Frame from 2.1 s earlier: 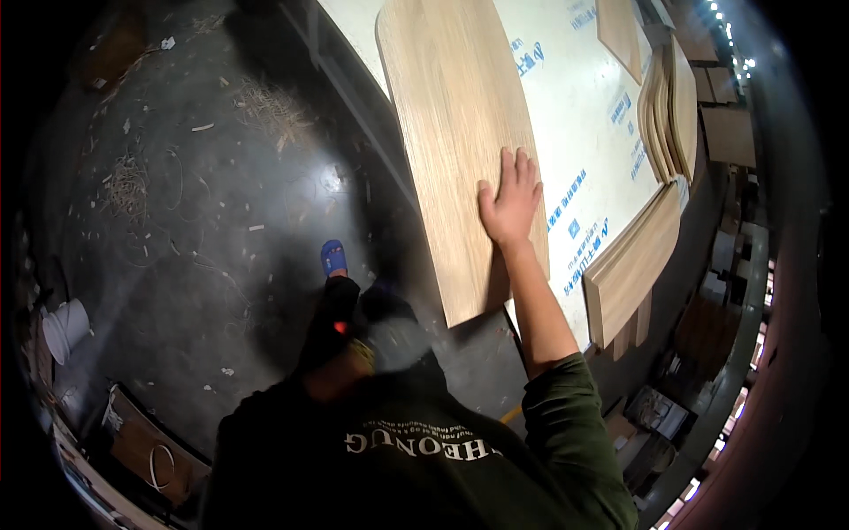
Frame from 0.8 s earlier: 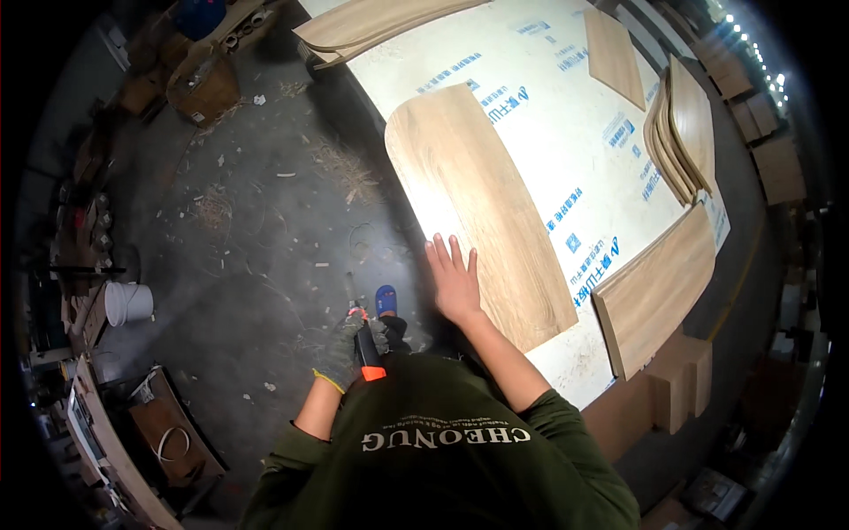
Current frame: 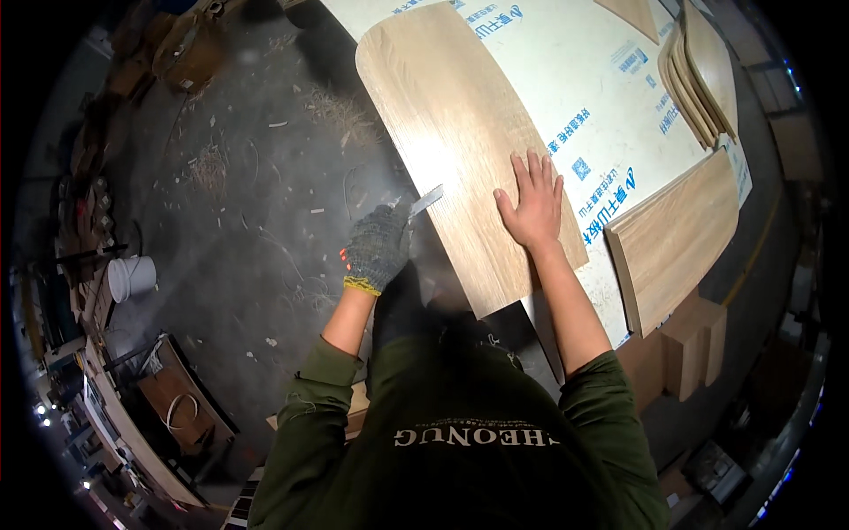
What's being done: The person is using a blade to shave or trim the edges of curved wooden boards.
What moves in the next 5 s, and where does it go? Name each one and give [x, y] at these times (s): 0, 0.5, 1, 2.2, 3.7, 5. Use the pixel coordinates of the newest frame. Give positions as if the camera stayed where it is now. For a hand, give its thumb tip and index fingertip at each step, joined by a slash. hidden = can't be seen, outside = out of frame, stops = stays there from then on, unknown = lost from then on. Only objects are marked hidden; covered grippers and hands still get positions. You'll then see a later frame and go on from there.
long curved wooden board: [467, 143] hidden hidden [467, 146] hidden [453, 120]
orange utility knife: [394, 221] [389, 217] [382, 187] [369, 167] [367, 145] [329, 247]
left hand: [409, 226]/[406, 200] [403, 220]/[400, 193] [393, 197]/[386, 172] [379, 171]/[371, 156] [377, 148]/[371, 131] [335, 251]/[324, 234]

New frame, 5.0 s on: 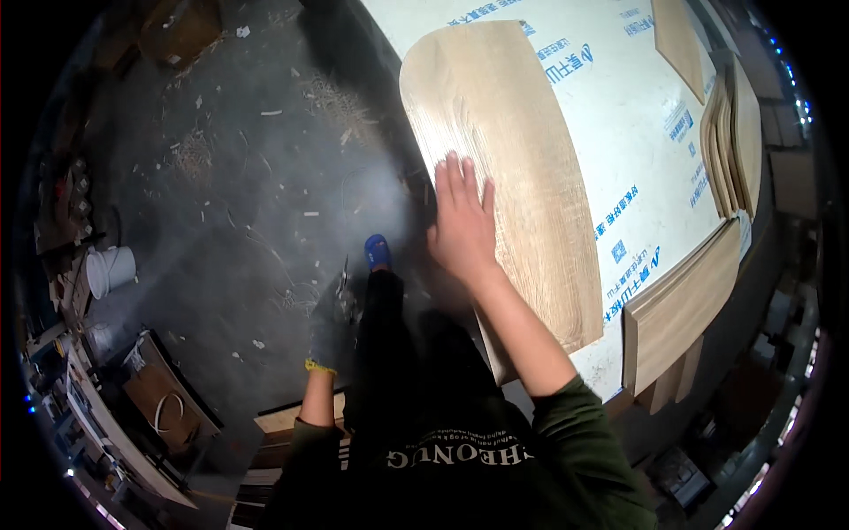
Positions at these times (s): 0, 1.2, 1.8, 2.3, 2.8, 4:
long curved wooden board: [507, 183] [492, 174] [492, 173] [491, 174] [491, 174] hidden
orange utility knife: [344, 291] [404, 213] [403, 211] [400, 201] [398, 197] [393, 177]
left hand: [351, 298]/[338, 275] [406, 225]/[415, 192] [405, 219]/[413, 189] [401, 212]/[407, 183] [400, 208]/[406, 179] [396, 186]/[401, 158]
right hand: [436, 222]/[430, 166] [524, 145]/[556, 116] stops

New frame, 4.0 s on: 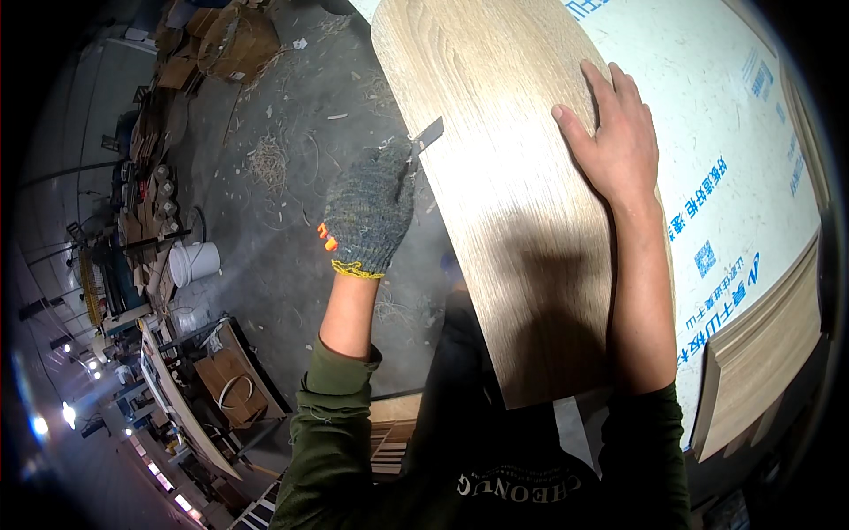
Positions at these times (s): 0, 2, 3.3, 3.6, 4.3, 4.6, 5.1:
long curved wooden board: hidden [515, 153] hidden hidden hidden [509, 141] [511, 134]
orange utility knife: [394, 168] [370, 113] [360, 80] [356, 74] [352, 61] [353, 55] [354, 47]
left hand: [400, 177]/[400, 144] [380, 111]/[374, 90] [371, 74]/[363, 61] [369, 68]/[361, 56] [364, 56]/[359, 43] [364, 53]/[361, 37] [370, 40]/[365, 31]

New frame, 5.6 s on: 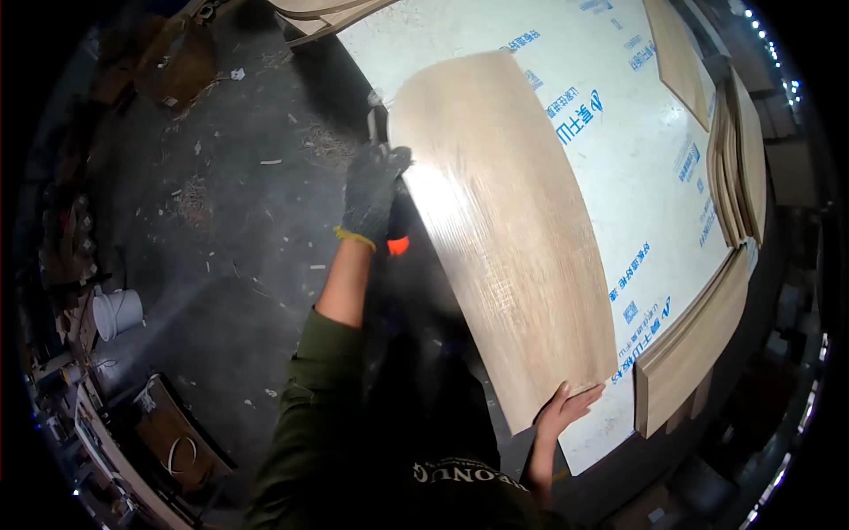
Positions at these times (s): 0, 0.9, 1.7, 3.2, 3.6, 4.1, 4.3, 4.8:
long curved wooden board: [511, 228] [510, 208] [524, 244] [519, 258] [520, 244] [522, 243] [523, 239] [530, 261]
orange utility knife: [385, 172] [381, 341] [419, 377] [398, 298] [462, 334] [426, 284] [495, 387] [454, 432]
left hand: [405, 152]/[399, 162] [353, 303]/[372, 303] [401, 353]/[405, 342] [407, 284]/[397, 255] [482, 335]/[495, 308] [448, 295]/[442, 277] [515, 387]/[520, 366] [461, 416]/[449, 391]
right hand: [568, 383]/[601, 381] [507, 346]/[487, 309] [470, 313]/[448, 277] [471, 342]/[449, 309] [556, 258]/[564, 215] [546, 284]/[559, 238] [549, 282]/[563, 236] [489, 356]/[478, 313]

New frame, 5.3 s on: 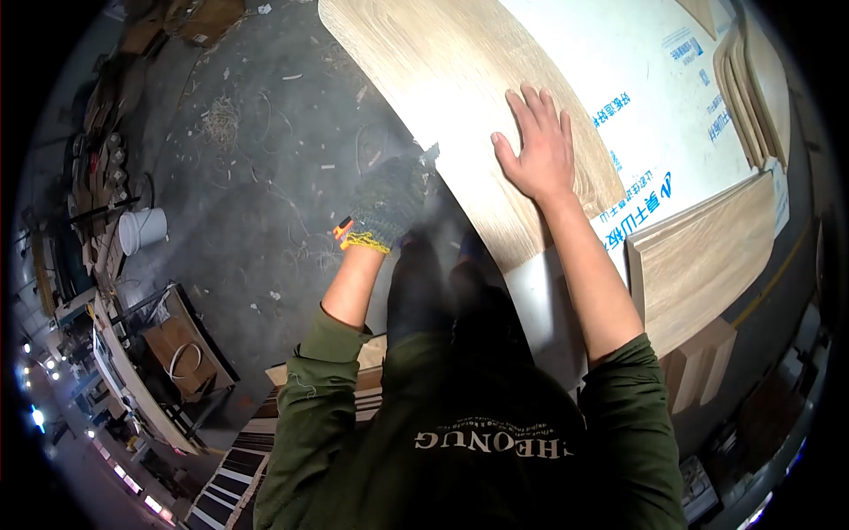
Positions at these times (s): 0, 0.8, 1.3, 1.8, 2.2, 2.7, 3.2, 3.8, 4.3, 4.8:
orange utility knife: [398, 183] [383, 165] [390, 176] [382, 164] [408, 202] [393, 182] [395, 189] [364, 129] [352, 142] [378, 140]
left hand: [429, 172]/[421, 153] [409, 151]/[399, 136] [411, 160]/[403, 146] [405, 152]/[398, 136] [433, 201]/[439, 171] [427, 174]/[423, 149] [423, 178]/[416, 162] [386, 115]/[385, 97] [356, 111]/[351, 113] [391, 119]/[376, 101]

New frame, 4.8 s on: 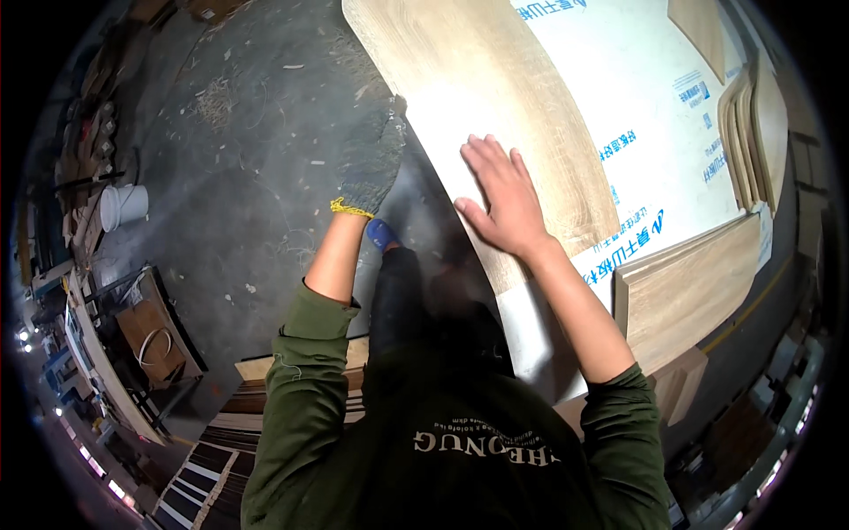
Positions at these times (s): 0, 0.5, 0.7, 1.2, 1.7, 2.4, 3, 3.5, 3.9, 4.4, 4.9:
long curved wooden board: [483, 117] [482, 115] [473, 112] [491, 102] [486, 100] [488, 86] [478, 91] [469, 91] [467, 97] [468, 112] hidden
orange utility knife: [382, 146] [433, 228] [465, 346] [460, 304] [373, 352] [294, 191] [311, 135] [340, 125] [350, 170] [367, 226] [401, 212]
left hand: [399, 126]/[385, 104] [469, 248]/[474, 224] [497, 351]/[492, 338] [487, 311]/[496, 289] [373, 304]/[381, 292] [301, 148]/[310, 152] [334, 101]/[341, 99] [369, 80]/[379, 71] [370, 131]/[373, 136] [392, 217]/[388, 189] [424, 212]/[425, 183]
right hand: [459, 203]/[462, 151] [518, 154]/[534, 115] [510, 153]/[526, 114] [520, 150]/[538, 112] [467, 220]/[461, 168] [446, 173]/[430, 126] [414, 165]/[406, 124] [513, 198]/[543, 161] [512, 198]/[542, 163] [511, 188]/[540, 152] unknown

